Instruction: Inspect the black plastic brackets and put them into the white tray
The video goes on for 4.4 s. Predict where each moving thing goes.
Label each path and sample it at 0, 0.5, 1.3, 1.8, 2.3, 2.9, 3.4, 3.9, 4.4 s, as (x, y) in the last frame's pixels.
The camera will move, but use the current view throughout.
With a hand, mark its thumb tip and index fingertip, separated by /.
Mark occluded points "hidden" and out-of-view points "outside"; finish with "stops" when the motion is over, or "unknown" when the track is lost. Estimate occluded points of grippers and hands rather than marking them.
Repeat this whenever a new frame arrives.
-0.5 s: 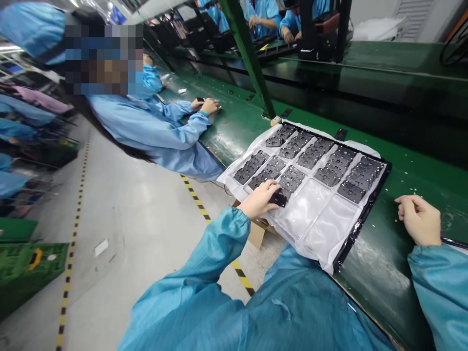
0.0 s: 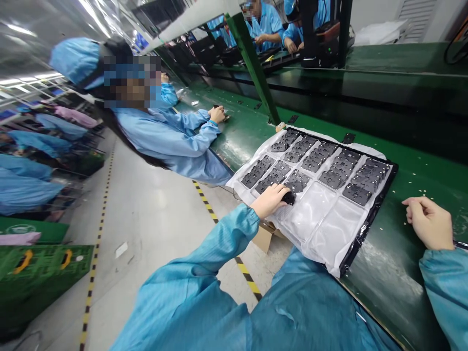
black plastic bracket: (287, 197) (296, 191) (292, 195) stops
black plastic bracket: (349, 138) (349, 138) (349, 138) hidden hidden (430, 196) (436, 190) stops
left hand: (288, 202)/(291, 192) (291, 198)/(298, 187) (336, 208)/(351, 202) (376, 144)/(365, 134) unknown
right hand: (410, 203)/(404, 205) (410, 204)/(403, 204) (407, 204)/(401, 205) (408, 202)/(400, 208) (415, 198)/(406, 204) (443, 199)/(447, 189) (451, 198)/(459, 191) (452, 198)/(457, 189) (448, 197)/(455, 194)

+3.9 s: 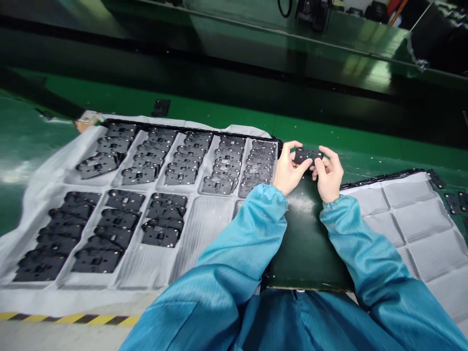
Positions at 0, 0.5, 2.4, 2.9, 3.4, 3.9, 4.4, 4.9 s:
left hand: (314, 161)/(302, 146) (311, 160)/(296, 150) (311, 162)/(299, 160) (313, 161)/(304, 153) (316, 166)/(313, 158) (307, 153)/(307, 154) (297, 149)/(299, 147) (293, 147)/(297, 150)
right hand: (319, 159)/(321, 148) (317, 159)/(322, 153) (325, 159)/(324, 156) (321, 157)/(320, 155) (323, 157)/(321, 156) (320, 157)/(319, 156) (339, 151)/(329, 155) (337, 152)/(328, 159)

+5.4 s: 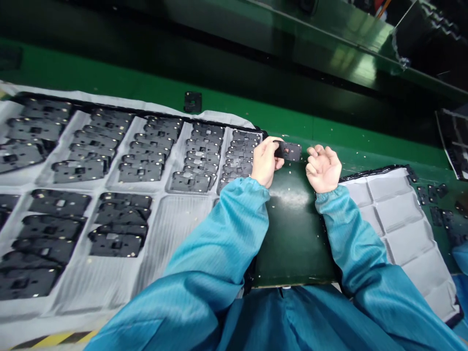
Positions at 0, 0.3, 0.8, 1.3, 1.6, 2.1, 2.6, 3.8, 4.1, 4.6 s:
black plastic bracket: (287, 151) (293, 156) (296, 157) (298, 152) (297, 155) (294, 156) (301, 158) (102, 257) stops
black plastic bracket: (193, 102) (193, 102) (193, 102) (193, 102) (193, 102) (193, 102) (193, 102) hidden hidden (303, 149)
left hand: (279, 142)/(283, 144) (283, 145)/(287, 147) (288, 148)/(292, 150) (287, 149)/(285, 144) (293, 150)/(291, 146) (289, 148)/(290, 147) (288, 146)/(296, 145) (256, 104)/(254, 99) (274, 107)/(273, 95) (302, 147)/(296, 138)
right hand: (327, 147)/(322, 152) (317, 150)/(309, 153) (296, 160)/(297, 153) (305, 153)/(304, 155) (303, 155)/(302, 158) (302, 157)/(301, 161) (319, 149)/(306, 154) (291, 159)/(291, 158) (288, 159)/(290, 158) (312, 146)/(302, 148)

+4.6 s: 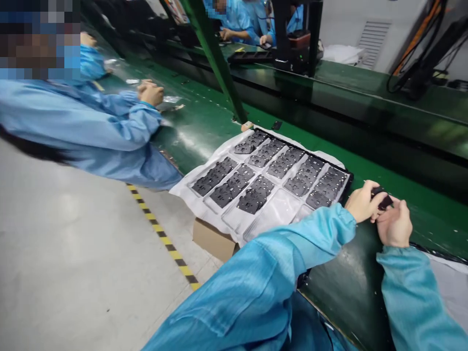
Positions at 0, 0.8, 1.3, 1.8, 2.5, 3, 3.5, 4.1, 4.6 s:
black plastic bracket: (382, 199) (391, 196) (387, 197) (388, 204) (385, 200) (379, 193) (374, 185) (385, 197) (384, 198)
left hand: (387, 195)/(381, 187) (385, 199)/(376, 188) (387, 200)/(384, 202) (390, 207)/(387, 209) (391, 209)/(391, 208) unknown
right hand: (396, 198)/(384, 197) (392, 203)/(392, 198) (396, 202)/(390, 201) (393, 202)/(391, 206) (397, 207)/(395, 207) unknown

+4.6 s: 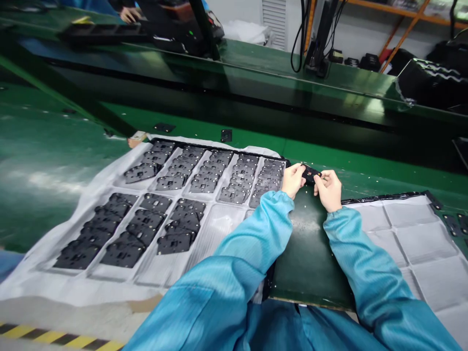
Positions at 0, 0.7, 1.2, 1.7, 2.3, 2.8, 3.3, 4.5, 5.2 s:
black plastic bracket: (310, 175) (312, 172) (314, 174) (313, 174) (314, 176) (315, 176) (319, 175) (113, 257) (114, 265)
left hand: (306, 166)/(307, 171) (307, 171)/(309, 168) (309, 166)/(309, 166) (309, 167)/(310, 166) (308, 167)/(311, 167) (309, 168)/(311, 167) (313, 169)/(316, 167) (90, 243)/(94, 236) (126, 272)/(105, 259)
right hand: (315, 177)/(321, 177) (316, 176)/(323, 178) (320, 175)/(321, 173) (320, 175)/(321, 173) (323, 174)/(321, 171) (325, 173)/(322, 172) (328, 173)/(327, 171) (315, 176)/(310, 175) (312, 178)/(312, 173)

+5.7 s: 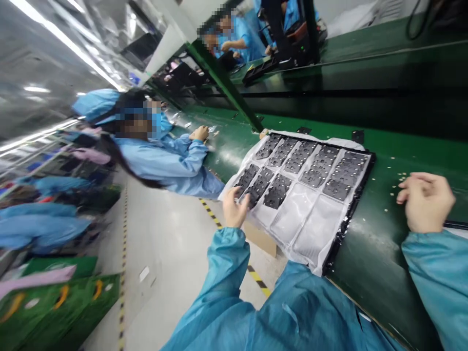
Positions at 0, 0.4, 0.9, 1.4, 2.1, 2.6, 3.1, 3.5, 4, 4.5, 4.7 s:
black plastic bracket: (358, 137) (369, 137) (403, 129) (395, 162) (399, 168) (401, 177) (405, 179) (402, 178) (404, 180) (401, 172) (402, 177)
left hand: (246, 196)/(239, 187) (355, 138)/(353, 136) (398, 135)/(391, 135) (399, 168)/(387, 167) (410, 179)/(393, 175) (414, 189)/(398, 185) (413, 189)/(398, 188) (414, 189)/(398, 188) (414, 189)/(402, 188) (413, 184)/(399, 184) (417, 188)/(400, 186)
right hand: (403, 182)/(409, 176) (406, 186)/(416, 177) (416, 191)/(420, 177) (430, 194)/(420, 174) (429, 187)/(426, 178) (418, 177)/(414, 183) (427, 181)/(415, 184) (426, 178)/(416, 183) (427, 181)/(418, 181) (428, 178)/(420, 176) (424, 178)/(420, 176)

